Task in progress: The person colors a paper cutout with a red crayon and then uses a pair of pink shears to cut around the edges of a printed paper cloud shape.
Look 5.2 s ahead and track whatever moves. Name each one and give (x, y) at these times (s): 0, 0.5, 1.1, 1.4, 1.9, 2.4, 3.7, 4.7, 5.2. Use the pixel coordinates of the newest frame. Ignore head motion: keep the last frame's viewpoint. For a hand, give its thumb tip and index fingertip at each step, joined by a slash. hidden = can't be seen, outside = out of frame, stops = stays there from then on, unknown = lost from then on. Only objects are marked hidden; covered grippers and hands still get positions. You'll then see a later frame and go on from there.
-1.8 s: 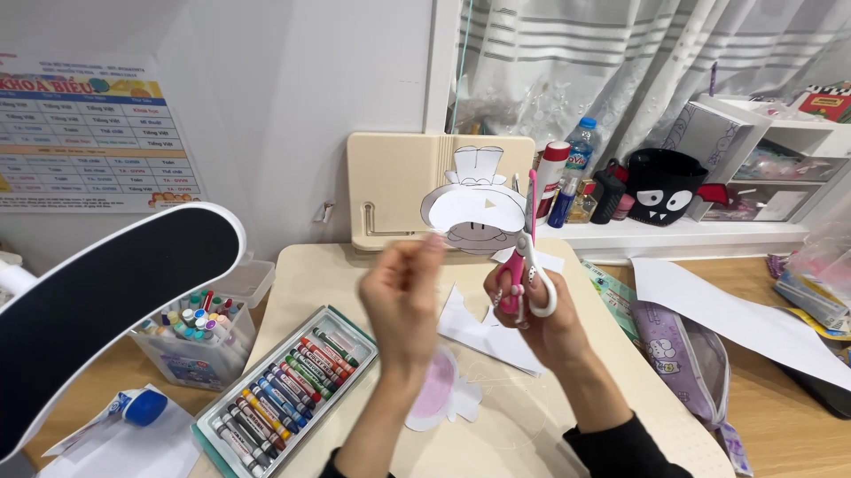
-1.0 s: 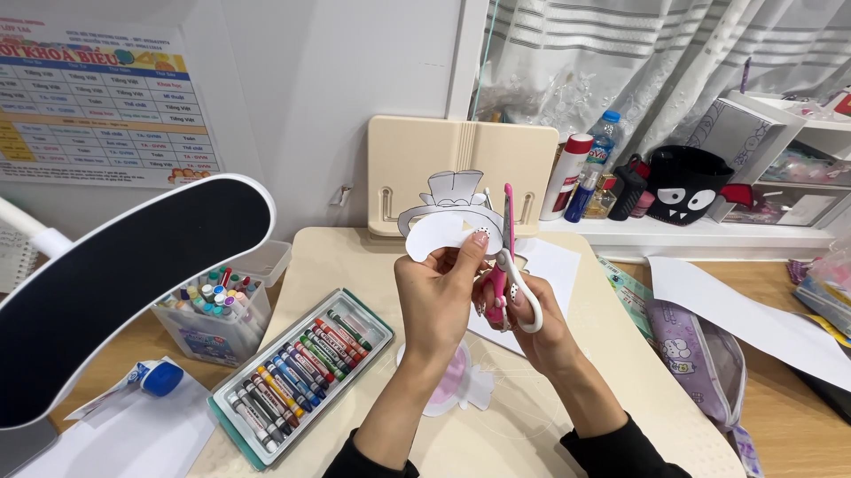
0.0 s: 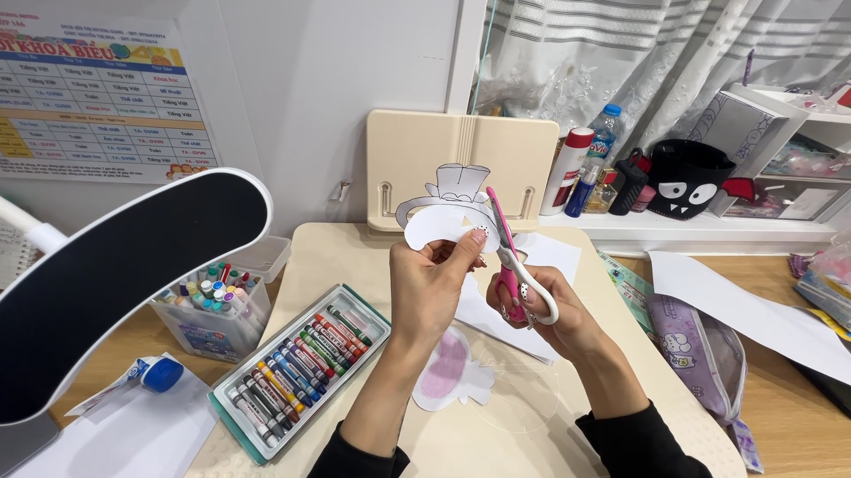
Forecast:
white paper cutout with printed character outline: (452, 218) (453, 218) (459, 220) (460, 221) (461, 218) (465, 222) (471, 228) (477, 234) (477, 236)
left hand: (486, 229)/(488, 251) (485, 232)/(484, 254) (492, 240)/(488, 260) (492, 241)/(488, 260) (488, 239)/(486, 259) (485, 240)/(478, 270) (485, 248)/(475, 277) (495, 253)/(481, 279) (463, 217)/(408, 197)
right hand: (521, 293)/(515, 309) (518, 294)/(515, 308) (521, 296)/(516, 309) (522, 296)/(521, 312) (524, 297)/(527, 314) (523, 295)/(509, 311) (524, 304)/(525, 319) (529, 305)/(534, 319) (528, 305)/(522, 324)

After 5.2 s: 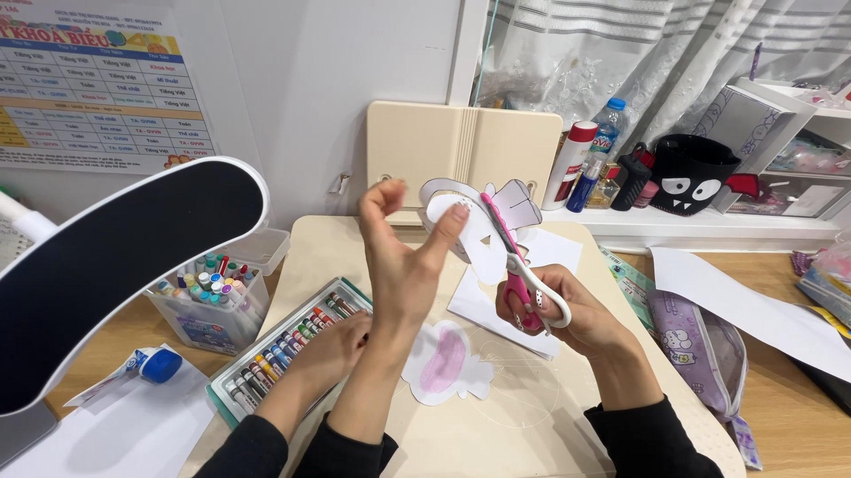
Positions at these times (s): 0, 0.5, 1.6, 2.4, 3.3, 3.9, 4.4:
white paper cutout with printed character outline: (479, 228) (470, 241) (465, 254) (470, 258) (471, 258) (472, 263) (473, 266)
left hand: (465, 209)/(409, 189) (458, 208)/(461, 224) (443, 206)/(450, 221) (443, 209)/(453, 223) (445, 212)/(452, 228) (457, 217)/(463, 232) (457, 219)/(464, 233)
right hand: (530, 299)/(524, 318) (524, 308)/(524, 325) (527, 320)/(536, 332) (531, 315)/(540, 329) (530, 315)/(533, 329) (539, 311)/(534, 325) (536, 310)/(530, 322)

